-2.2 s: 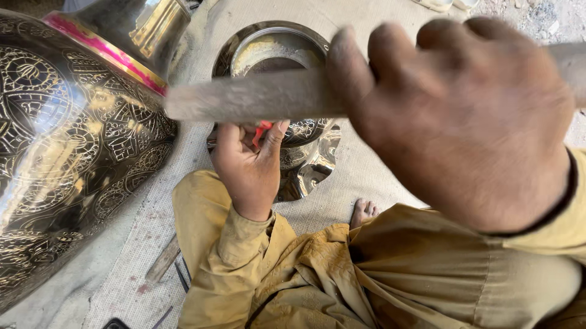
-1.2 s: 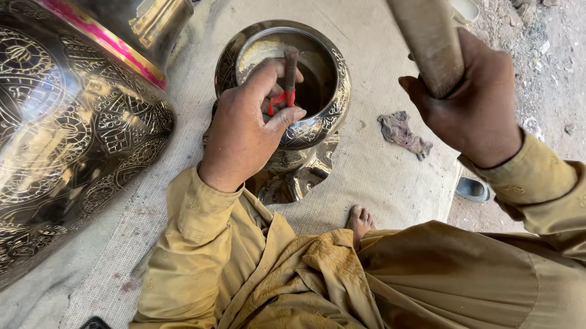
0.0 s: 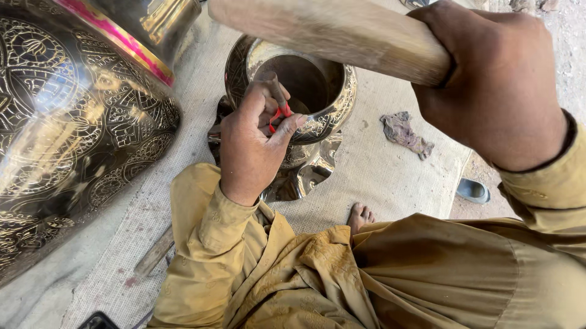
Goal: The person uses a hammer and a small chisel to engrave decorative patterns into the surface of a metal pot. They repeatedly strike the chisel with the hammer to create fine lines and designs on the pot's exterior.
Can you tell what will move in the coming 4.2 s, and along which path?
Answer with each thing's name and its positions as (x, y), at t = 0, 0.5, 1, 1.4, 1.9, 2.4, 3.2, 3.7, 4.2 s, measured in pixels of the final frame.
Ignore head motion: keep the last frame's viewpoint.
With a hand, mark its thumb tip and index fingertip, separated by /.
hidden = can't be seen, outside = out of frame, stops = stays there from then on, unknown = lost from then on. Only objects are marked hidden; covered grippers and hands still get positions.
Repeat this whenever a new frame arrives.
wooden mallet stick: (417, 57) (414, 91) (433, 110) (411, 96) (426, 67) (419, 67) (368, 77) (371, 80) (405, 66)
small chisel with red grip: (282, 103) (318, 114) (331, 127) (303, 105) (300, 103) (273, 111) (274, 123) (275, 121) (299, 97)
left hand: (303, 119)/(283, 103) (323, 130)/(330, 100) (320, 136)/(345, 118) (314, 124)/(318, 88) (308, 120)/(309, 84) (295, 118)/(280, 110) (291, 127)/(276, 123) (292, 127)/(280, 120) (308, 114)/(311, 81)
right hand: (421, 55)/(416, 34) (413, 91)/(427, 86) (410, 118)/(424, 107) (402, 110)/(418, 98) (422, 75)/(434, 66) (415, 47)/(422, 54) (398, 89)/(385, 49) (410, 80)/(403, 63) (411, 85)/(409, 62)

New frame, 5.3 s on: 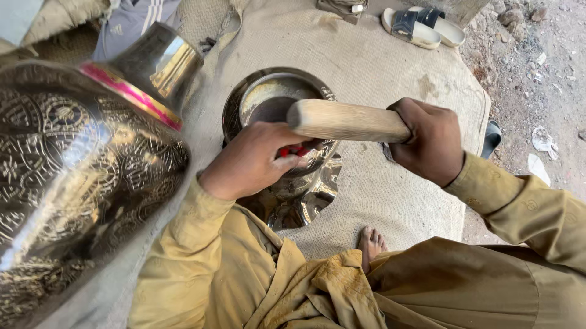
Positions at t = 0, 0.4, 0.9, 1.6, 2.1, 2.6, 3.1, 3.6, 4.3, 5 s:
wooden mallet stick: (380, 125) (353, 78) (351, 53) (427, 120) (413, 119) (423, 116) (403, 99) (368, 125) (359, 130) (417, 102)
small chisel with red grip: (303, 150) (227, 111) (210, 115) (302, 133) (314, 133) (319, 131) (303, 129) (279, 147) (276, 156) (317, 127)
small engraved metal pot with fluted rim: (282, 146) (288, 142) (290, 131) (298, 141) stops
left hand: (308, 157)/(312, 133) (246, 110)/(233, 102) (232, 106)/(220, 105) (311, 145)/(305, 120) (320, 147)/(325, 115) (323, 146)/(326, 114) (316, 141)/(307, 119) (296, 144)/(280, 138) (298, 141)/(284, 136) (328, 141)/(327, 117)
right hand: (389, 135)/(393, 120) (337, 86)/(353, 71) (325, 60)/(338, 47) (411, 151)/(419, 124) (406, 138)/(417, 112) (415, 134)/(418, 113) (420, 105)/(410, 87) (330, 118)/(341, 96) (323, 123)/(331, 95) (424, 121)/(419, 100)

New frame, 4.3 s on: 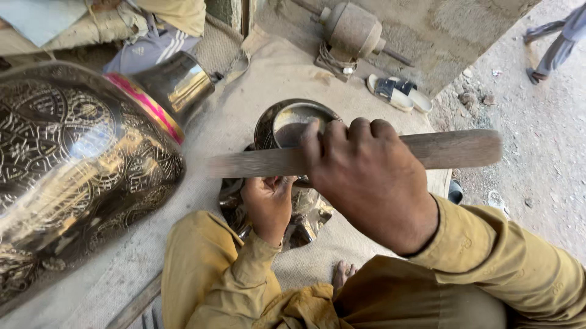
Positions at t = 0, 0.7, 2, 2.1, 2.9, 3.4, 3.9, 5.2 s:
wooden mallet stick: (353, 157) (395, 147) (395, 169) (406, 161) (335, 150) (364, 151) (381, 128) (402, 164)
small chisel with red grip: (273, 179) (314, 157) (325, 162) (317, 152) (283, 171) (281, 172) (304, 150) (324, 155)
left hand: (294, 169)/(282, 163) (322, 170)/(323, 149) (327, 174)/(339, 146) (321, 170)/(324, 144) (299, 170)/(285, 165) (297, 167)/(284, 168) (316, 163)/(306, 149) (327, 172)/(336, 148)
right hand: (325, 149)/(334, 128) (399, 163)/(396, 146) (386, 183)/(395, 179) (387, 173)/(402, 169) (312, 133)/(325, 119) (320, 134)/(338, 127) (395, 126)/(390, 125) (382, 178)/(392, 173)

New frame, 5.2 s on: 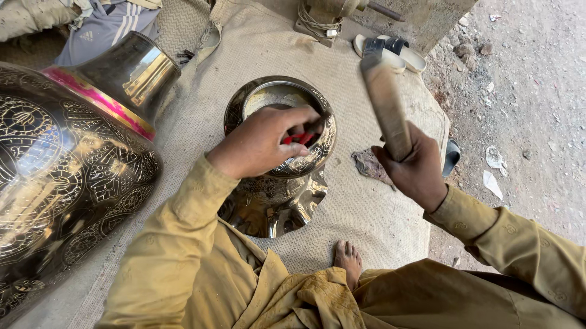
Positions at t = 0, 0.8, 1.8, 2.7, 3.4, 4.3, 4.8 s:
wooden mallet stick: (396, 135) (327, 108) (400, 106) (395, 153) (398, 110) (345, 101) (369, 85)
small chisel with red grip: (307, 136) (263, 145) (281, 129) (306, 145) (292, 131) (251, 143) (277, 128)
left hand: (312, 155)/(319, 126) (286, 146)/(264, 144) (297, 141)/(280, 129) (305, 164)/(325, 132) (298, 150)/(294, 124) (271, 143)/(253, 141) (290, 146)/(281, 127)
right hand: (375, 154)/(386, 146) (325, 100)/(337, 92) (394, 91)/(389, 92) (381, 167)/(393, 163) (381, 137)/(388, 126) (295, 99)/(323, 99) (392, 101)/(382, 99)

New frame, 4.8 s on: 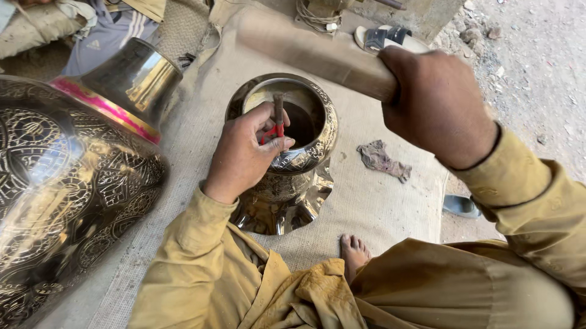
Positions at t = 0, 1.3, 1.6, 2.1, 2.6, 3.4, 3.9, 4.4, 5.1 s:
wooden mallet stick: (371, 76) (394, 128) (391, 127) (369, 70) (318, 83) (372, 86) (353, 76) (370, 80) (405, 122)
small chisel with red grip: (279, 125) (315, 132) (316, 132) (278, 119) (259, 138) (290, 119) (261, 128) (260, 130) (311, 136)
left hand: (293, 142)/(283, 124) (313, 155)/(330, 119) (311, 151)/(326, 121) (294, 136)/(279, 117) (281, 137)/(259, 137) (299, 137)/(291, 114) (282, 139)/(262, 120) (282, 135)/(260, 120) (309, 157)/(323, 120)
right hand: (395, 91)/(385, 89) (378, 147)/(390, 137) (385, 137)/(396, 130) (386, 80)/(376, 71) (356, 79)/(341, 64) (385, 73)/(375, 72) (363, 59)/(351, 56) (360, 65)/(342, 58) (383, 134)/(398, 129)

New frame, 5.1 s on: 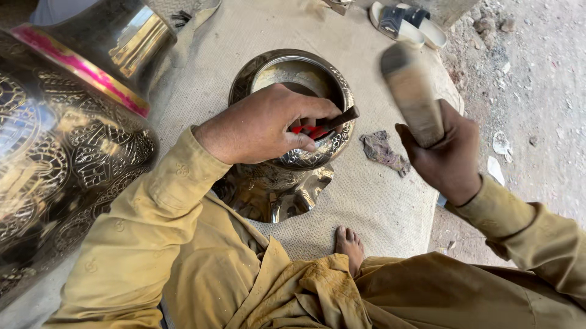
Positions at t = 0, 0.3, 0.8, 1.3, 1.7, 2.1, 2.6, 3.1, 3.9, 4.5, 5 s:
wooden mallet stick: (425, 121) (409, 130) (401, 111) (407, 108) (425, 113) (405, 136) (415, 140) (432, 96) (320, 70) (392, 58) (364, 53)
small chisel with red grip: (325, 128) (328, 130) (285, 128) (298, 128) (295, 131) (311, 141) (322, 148) (304, 124) (252, 136) (265, 116) (270, 110)
left hand: (320, 151)/(340, 111) (320, 151)/(348, 120) (297, 144)/(288, 112) (305, 145)/(305, 107) (303, 147)/(305, 109) (315, 153)/(331, 127) (315, 163)/(344, 143) (309, 141)/(311, 112) (279, 135)/(259, 140) (289, 130)/(273, 121) (290, 125)/(274, 104)
right hand: (399, 131)/(416, 128) (398, 134)/(411, 131) (394, 131)/(402, 109) (414, 122)/(414, 110) (404, 124)/(420, 111) (405, 141)/(412, 129) (407, 144)/(417, 133) (411, 117)/(420, 103) (355, 60)/(349, 50) (365, 54)/(370, 47) (386, 51)/(375, 43)

